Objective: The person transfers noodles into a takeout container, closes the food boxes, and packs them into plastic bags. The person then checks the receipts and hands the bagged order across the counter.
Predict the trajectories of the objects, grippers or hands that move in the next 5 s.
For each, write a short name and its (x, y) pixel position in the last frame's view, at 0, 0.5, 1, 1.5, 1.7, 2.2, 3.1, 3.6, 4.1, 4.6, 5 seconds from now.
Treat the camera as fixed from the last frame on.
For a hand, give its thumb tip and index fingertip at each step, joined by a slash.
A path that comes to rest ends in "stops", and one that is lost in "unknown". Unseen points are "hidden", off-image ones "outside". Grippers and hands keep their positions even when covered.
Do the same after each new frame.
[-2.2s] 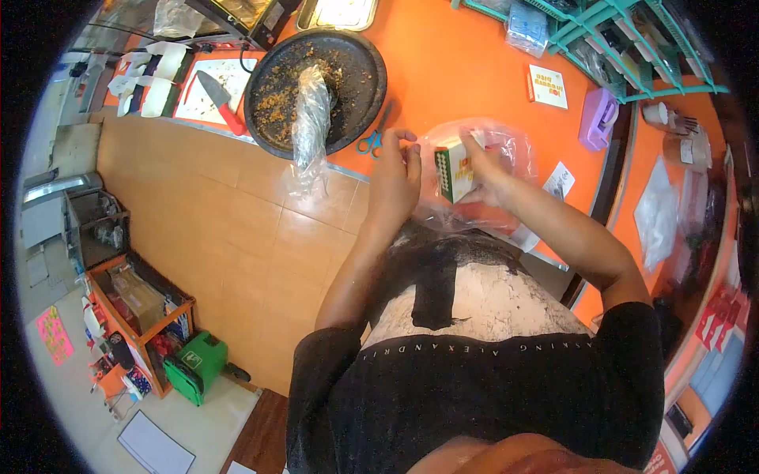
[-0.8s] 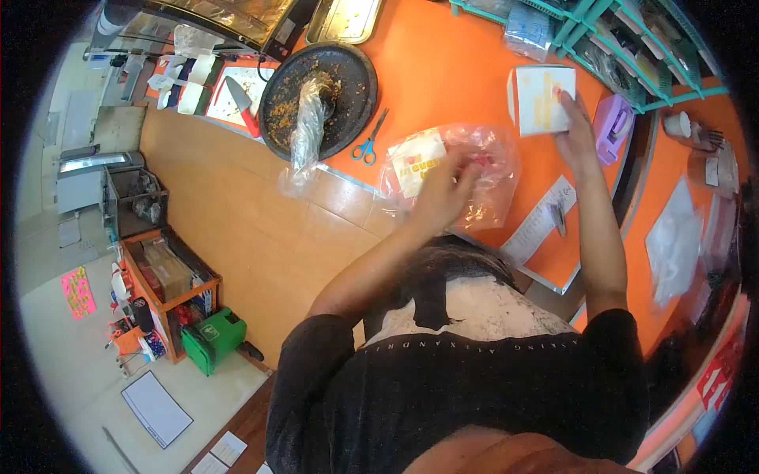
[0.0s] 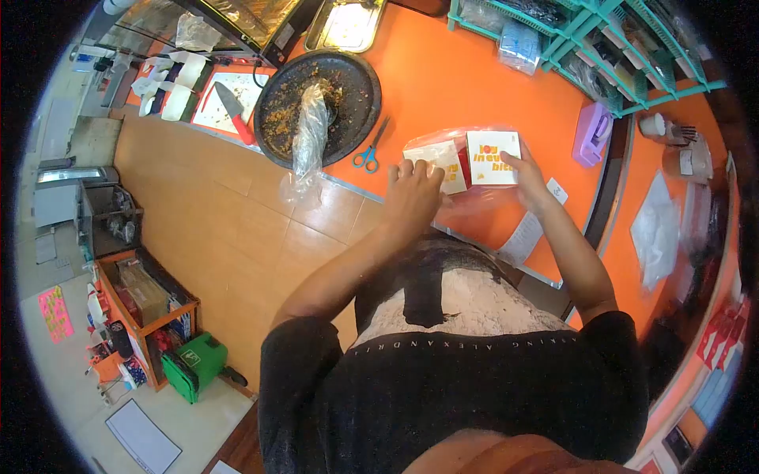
clear plastic bag: (463, 172) (467, 168) (468, 175) (489, 164) (497, 170) (505, 175) (503, 163) (525, 175) (477, 163) (489, 173) (465, 163)
white printed food box: (435, 165) (434, 167) (431, 168) (441, 171) (461, 162) (498, 166) (518, 169) (550, 166) (496, 151) (519, 159) (501, 157)
white printed food box: (493, 158) (480, 156) (477, 157) (482, 153) (508, 171) (518, 176) (518, 180) (527, 203) (493, 202) (462, 201) (437, 185)
left hand: (435, 189)/(438, 171) (421, 181)/(430, 170) (440, 215)/(440, 181) (420, 197)/(421, 191) (407, 181)/(408, 173) (423, 171)/(412, 135) (418, 119)/(403, 100) (525, 179)/(526, 133) (457, 206)/(452, 167) (470, 167)/(476, 158) (468, 151)/(458, 143)
right hand: (503, 154)/(505, 135) (505, 156)/(504, 142) (521, 160)/(514, 145) (559, 153)/(562, 152) (578, 164)/(577, 163) (574, 176)/(572, 174) (560, 163)/(562, 156) (527, 188)/(532, 157) (465, 170)/(463, 162) (476, 188)/(503, 156) (453, 156)/(458, 152)

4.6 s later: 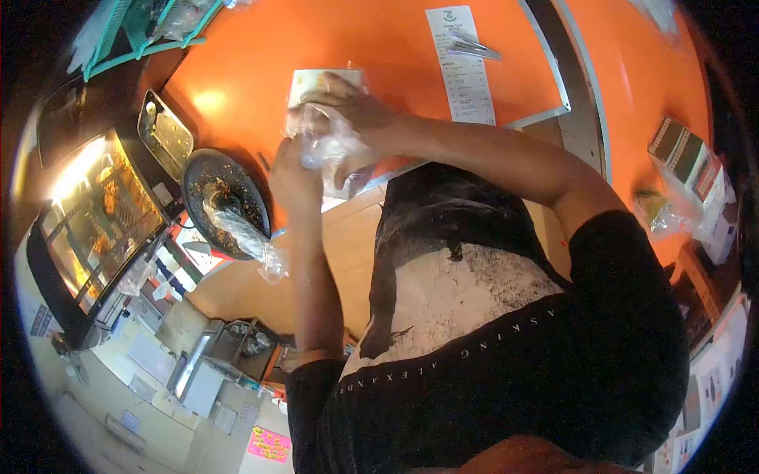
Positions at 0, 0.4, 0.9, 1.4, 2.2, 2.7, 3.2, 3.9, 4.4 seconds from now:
clear plastic bag: (328, 130) (312, 138) (244, 133) (232, 167) (350, 129) (364, 147) (357, 144) (365, 94) (355, 89)
white printed food box: (326, 88) (322, 97) (197, 190) (284, 169) (389, 154) (395, 118) (375, 119) (360, 95) (333, 124)
white printed food box: (346, 175) (322, 178) (295, 115) (254, 214) (314, 126) (327, 139) (316, 148) (316, 134) (314, 138)
left hand: (311, 147)/(305, 134) (284, 152)/(277, 151) (223, 278)/(185, 236) (194, 239)/(181, 182) (296, 188)/(278, 176) (364, 164)/(361, 150) (351, 151)/(342, 140) (335, 152)/(313, 144) (242, 204)/(242, 194)
right hand: (327, 171)/(305, 117) (298, 150)/(299, 138) (186, 164)/(195, 145) (205, 185)/(210, 158) (357, 144)/(353, 142) (370, 182)/(356, 175) outside (364, 88)/(359, 76) (335, 62)/(334, 51)

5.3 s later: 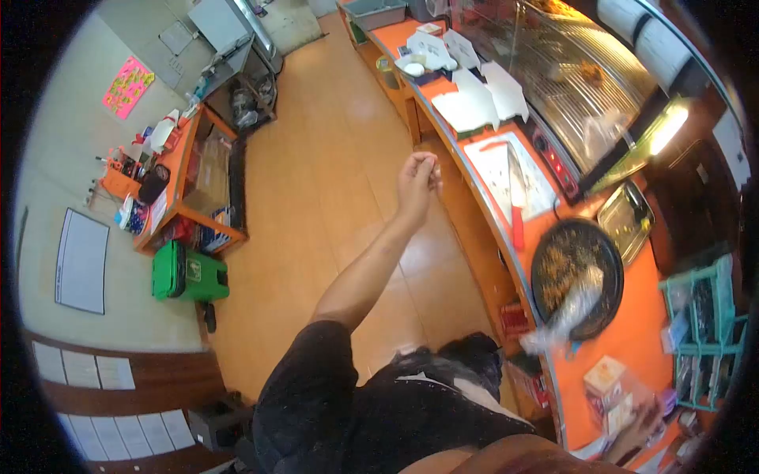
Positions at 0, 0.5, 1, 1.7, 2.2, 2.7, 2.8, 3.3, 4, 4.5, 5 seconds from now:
clear plastic bag: (619, 397) hidden hidden (617, 401) (617, 401) (617, 401) (617, 401) (617, 398) (624, 410) (626, 417) (632, 419)
white printed food box: (605, 382) (605, 382) (605, 382) (605, 382) (605, 382) (605, 382) (605, 382) (614, 388) (624, 399) (633, 400) (647, 400)
white printed food box: (429, 28) (429, 28) (434, 30) (435, 27) (409, 14) (577, 391) (581, 438) (653, 414) (623, 419) (624, 421) (626, 415)
left hand: (431, 160)/(434, 160) (374, 44)/(369, 47) (435, 34)/(423, 28) (439, 29)/(438, 30) (405, 21)/(416, 15) (558, 250)/(592, 214) (583, 325)/(620, 291) (595, 399)/(625, 366) (624, 398)/(632, 374) (617, 426)/(620, 415) (631, 435)/(637, 433)
right hand: (649, 401)/(654, 395) (560, 134)/(566, 140) (432, 51)/(435, 58) (397, 74)/(401, 80) (417, 59)/(437, 64) (587, 387)/(592, 398) (596, 444)/(597, 451) (666, 423)/(669, 419) (636, 425)/(640, 416) (633, 428)/(644, 419) (626, 412)/(635, 401)

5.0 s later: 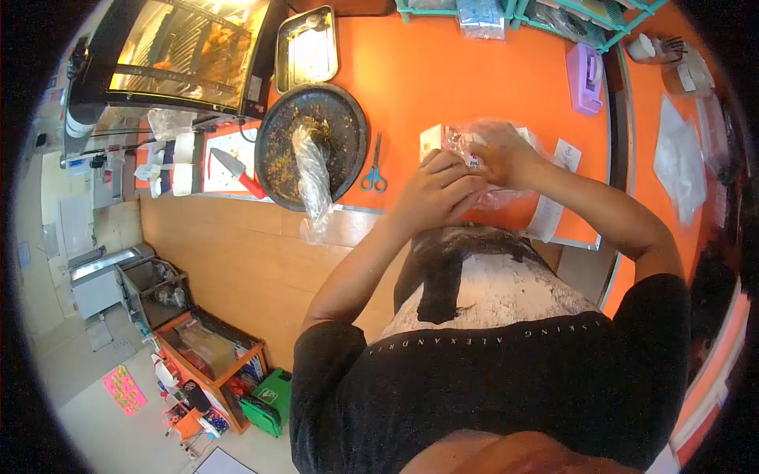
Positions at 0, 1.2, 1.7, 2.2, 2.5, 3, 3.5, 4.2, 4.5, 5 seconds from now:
clear plastic bag: (480, 166) (489, 155) (497, 153) (503, 160) (508, 157) (513, 160) (551, 165) (548, 170) (527, 174) (529, 177)
white printed food box: hidden (511, 160) (519, 163) (536, 173) (536, 168) hidden hidden hidden hidden hidden
white printed food box: (441, 142) hidden hidden hidden hidden (479, 153) hidden hidden hidden hidden
white printed food box: (489, 160) (455, 158) (459, 158) (483, 164) (482, 158) (521, 161) (543, 166) (528, 144) (526, 145) (521, 140)
left hand: (481, 196)/(482, 187) (425, 149)/(440, 152) (436, 151)/(449, 156) (436, 154)/(445, 153) (451, 153)/(458, 148) (451, 150)/(448, 140) (525, 152)/(525, 137) (579, 202)/(593, 177) (541, 206)/(507, 140) (522, 194)/(529, 181)
right hand: (472, 164)/(466, 142) (451, 147)/(445, 129) (489, 108)/(468, 119) (489, 144)/(478, 120) (524, 190)/(518, 131) (529, 190)/(525, 139) (601, 175)/(599, 163) (538, 201)/(525, 166) (524, 210)/(519, 198) (536, 196)/(529, 149)

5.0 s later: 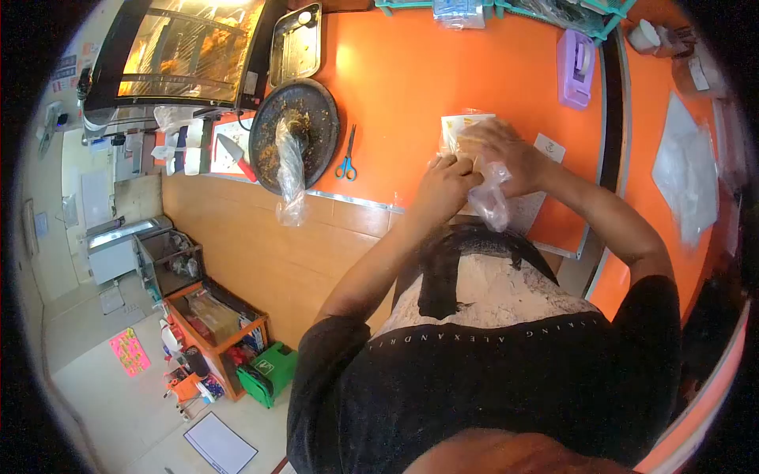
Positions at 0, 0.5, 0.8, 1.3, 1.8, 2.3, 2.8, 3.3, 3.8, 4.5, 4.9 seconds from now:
clear plastic bag: (477, 172) (464, 171) (415, 153) (345, 153) (386, 171) (411, 159) (444, 163) (458, 158) (456, 145) (456, 151) (452, 132)
white printed food box: (466, 133) (476, 133) (409, 140) (333, 121) (367, 165) hidden hidden hidden hidden hidden hidden
left hand: (466, 190)/(477, 176) (456, 194)/(452, 169) (386, 215)/(355, 182) (296, 175)/(345, 131) (370, 156)/(393, 143) (419, 170)/(428, 157) (443, 180)/(447, 173) (455, 173)/(457, 160) (455, 153)/(456, 144) (444, 135)/(454, 131) (444, 119)/(440, 118)
right hand: (482, 193)/(468, 141) (453, 191)/(455, 183) (408, 113)/(411, 108) (346, 94)/(369, 74) (416, 177)/(416, 169) (428, 180)/(424, 165) (664, 34)/(669, 34) (669, 26)/(668, 25) (619, 80)/(614, 75) (463, 137)/(466, 132) (443, 152)/(451, 139)

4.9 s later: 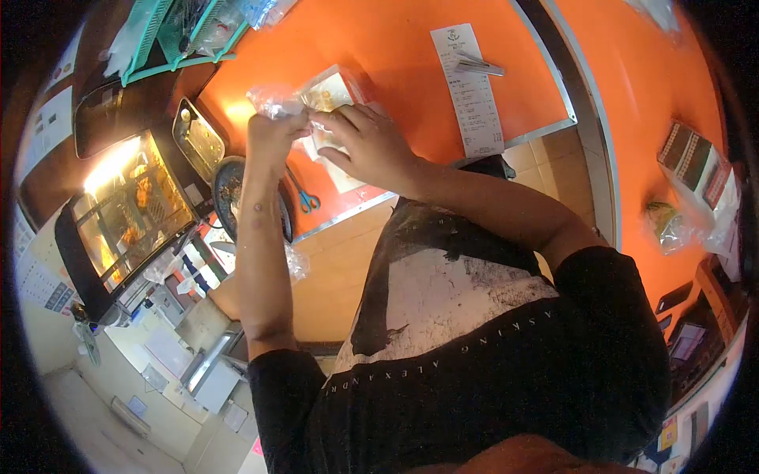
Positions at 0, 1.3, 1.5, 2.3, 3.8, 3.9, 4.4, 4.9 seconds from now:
clear plastic bag: (323, 118) (316, 141) (316, 141) (314, 140) (335, 147) (337, 145) (327, 140) (327, 140)
small metal stapler: (479, 65) (479, 65) (479, 65) (479, 65) (479, 65) (479, 65) (468, 58) (391, 4)
left hand: (310, 114)/(309, 113) (307, 131)/(305, 125) (308, 130)/(306, 126) (309, 130)/(308, 125) (323, 141)/(313, 121) (321, 144)/(312, 123) (343, 177)/(333, 175) (357, 166)/(338, 170)
right hand: (324, 147)/(321, 130) (316, 130)/(323, 123) (318, 133)/(321, 126) (319, 129)/(325, 124) (308, 101)/(311, 104) (312, 96)/(315, 105) (462, 69)/(462, 49) (461, 49)/(481, 31)

